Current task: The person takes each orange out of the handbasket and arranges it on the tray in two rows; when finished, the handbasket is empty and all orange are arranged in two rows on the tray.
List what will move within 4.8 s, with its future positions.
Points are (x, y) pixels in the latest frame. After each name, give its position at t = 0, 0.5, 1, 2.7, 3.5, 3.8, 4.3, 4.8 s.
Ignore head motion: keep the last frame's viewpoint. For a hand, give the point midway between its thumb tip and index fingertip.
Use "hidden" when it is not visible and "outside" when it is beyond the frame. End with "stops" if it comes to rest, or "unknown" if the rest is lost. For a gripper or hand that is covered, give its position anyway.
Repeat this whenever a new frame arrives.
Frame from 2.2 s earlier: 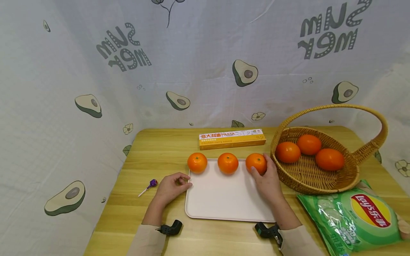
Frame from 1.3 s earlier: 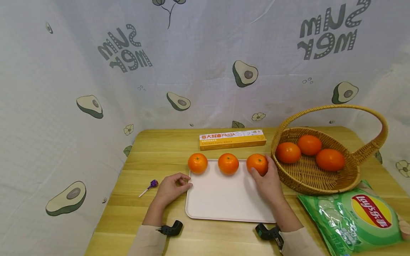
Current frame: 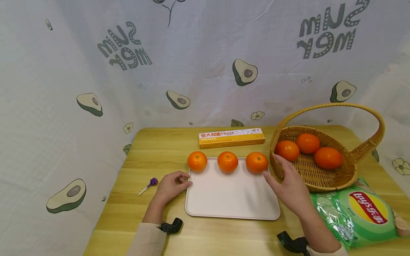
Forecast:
right hand: (277, 165) (294, 161) (322, 158) (329, 157) (332, 159) (332, 159) (332, 158) (328, 155)

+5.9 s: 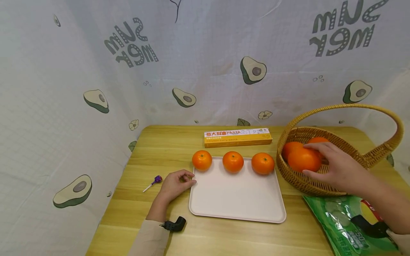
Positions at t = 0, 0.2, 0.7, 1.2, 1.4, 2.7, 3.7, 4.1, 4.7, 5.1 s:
orange: (304, 161) (298, 161) (273, 172) (253, 182) (245, 186) (209, 197) (199, 202) stops
right hand: (313, 162) (307, 164) (281, 176) (259, 187) (252, 191) (213, 198) (203, 204) (203, 204) (217, 201) (234, 201)

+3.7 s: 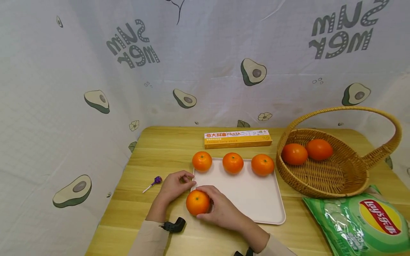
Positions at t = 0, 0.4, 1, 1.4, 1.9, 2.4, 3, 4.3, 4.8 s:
right hand: (203, 205) (203, 204) (217, 202) (234, 202) (260, 196) (292, 181) (311, 162) (300, 154) (301, 154)

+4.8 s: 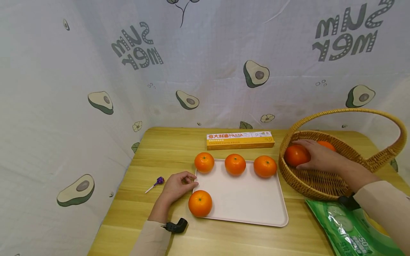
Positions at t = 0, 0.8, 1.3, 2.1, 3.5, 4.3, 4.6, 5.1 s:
orange: (297, 155) (299, 155) (303, 154) (307, 158) (287, 175) (264, 191) (259, 196) (246, 201)
right hand: (303, 156) (306, 156) (309, 155) (314, 158) (291, 178) (271, 195) (265, 199) (253, 205)

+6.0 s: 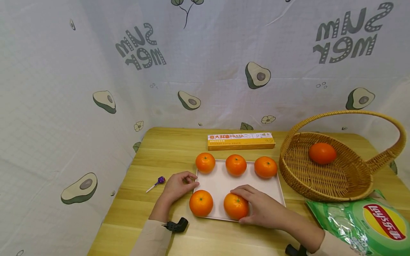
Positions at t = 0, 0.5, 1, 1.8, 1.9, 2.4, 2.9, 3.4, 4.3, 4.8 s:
right hand: (242, 210) (241, 210) (240, 209) (250, 200) (254, 197) (276, 187) (297, 176) (316, 163) (332, 152) (331, 151)

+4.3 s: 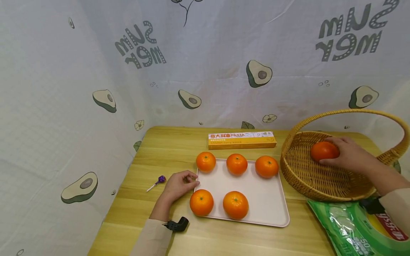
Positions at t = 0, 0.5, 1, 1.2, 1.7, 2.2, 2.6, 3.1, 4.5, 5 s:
orange: (324, 152) (324, 152) (324, 152) (325, 152) (324, 153) (325, 152) (322, 150) (320, 154) (307, 172) (291, 186)
right hand: (334, 151) (333, 151) (334, 152) (335, 153) (335, 153) (335, 151) (332, 150) (331, 156) (320, 176) (301, 189)

